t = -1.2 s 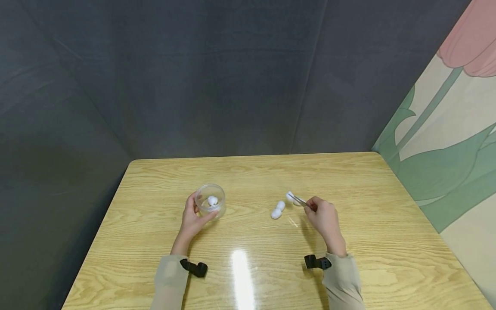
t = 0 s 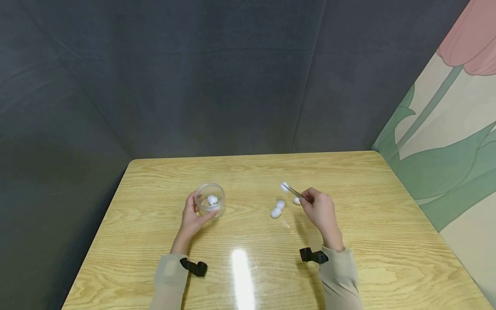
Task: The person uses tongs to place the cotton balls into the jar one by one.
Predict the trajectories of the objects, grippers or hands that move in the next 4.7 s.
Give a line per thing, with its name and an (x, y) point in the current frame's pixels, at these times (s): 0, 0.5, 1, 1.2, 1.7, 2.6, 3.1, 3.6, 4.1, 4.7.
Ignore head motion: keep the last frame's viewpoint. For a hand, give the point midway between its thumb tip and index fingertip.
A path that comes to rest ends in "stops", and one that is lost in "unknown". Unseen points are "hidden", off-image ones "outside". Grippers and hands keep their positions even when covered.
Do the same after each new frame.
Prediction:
metal tweezers: (297, 194) (293, 192) (286, 190) (282, 190) (274, 191) (261, 190) (249, 190) (238, 190) (229, 193) (225, 195)
white cotton ball: (285, 187) (280, 184) (272, 183) (268, 182) (260, 183) (246, 184) (234, 184) (223, 186) (215, 189) (213, 194)
right hand: (307, 199) (302, 196) (295, 194) (292, 194) (283, 195) (269, 194) (258, 194) (247, 194) (239, 196) (236, 199)

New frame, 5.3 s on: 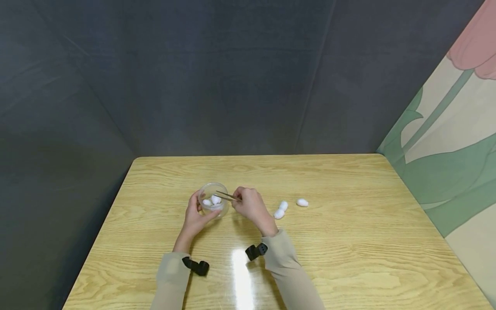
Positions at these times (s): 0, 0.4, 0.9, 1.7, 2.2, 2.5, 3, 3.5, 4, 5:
metal tweezers: (229, 196) (234, 195) (241, 194) (254, 195) (260, 194) (265, 194) (272, 193) (282, 194) (293, 193) (315, 202)
right hand: (239, 201) (243, 199) (250, 199) (262, 199) (270, 199) (274, 198) (282, 199) (292, 199) (302, 199) (325, 207)

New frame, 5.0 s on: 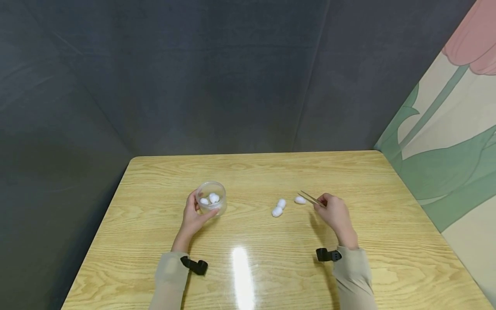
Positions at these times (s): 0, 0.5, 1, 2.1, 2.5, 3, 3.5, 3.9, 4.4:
metal tweezers: (312, 200) (313, 203) (312, 202) (311, 203) (311, 200) (311, 199) (311, 197) (308, 196) (303, 193)
white cotton ball: (301, 200) (301, 200) (299, 200) (299, 198) (300, 195) (299, 193) (297, 190) (295, 188) (289, 186)
right hand: (323, 205) (325, 208) (323, 208) (323, 208) (323, 206) (323, 204) (322, 202) (319, 201) (313, 198)

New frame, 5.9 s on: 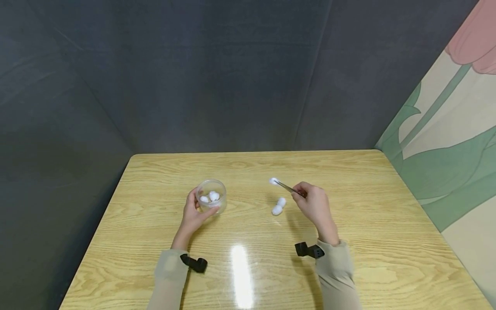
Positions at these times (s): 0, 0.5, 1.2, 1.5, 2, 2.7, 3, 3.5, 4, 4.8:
metal tweezers: (288, 188) (283, 187) (271, 185) (267, 185) (260, 186) (244, 190) (236, 192) (230, 193) (227, 195) (233, 192)
white cotton ball: (274, 181) (267, 179) (256, 177) (251, 178) (244, 179) (228, 184) (220, 187) (216, 190) (216, 193) (220, 197)
right hand: (299, 193) (293, 190) (281, 189) (276, 189) (269, 190) (254, 194) (247, 195) (241, 197) (240, 198) (244, 197)

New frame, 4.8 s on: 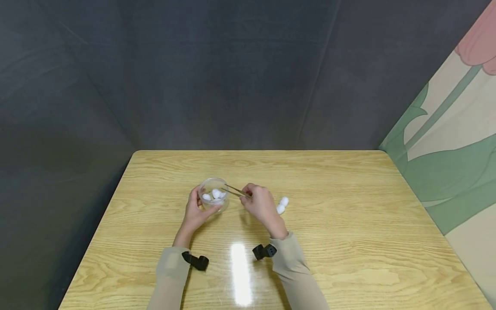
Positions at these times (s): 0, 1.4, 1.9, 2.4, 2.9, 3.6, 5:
metal tweezers: (236, 191) (256, 192) (262, 191) (267, 192) (272, 192) (277, 193) (292, 199)
right hand: (246, 196) (266, 196) (273, 197) (278, 197) (282, 198) (288, 200) (302, 205)

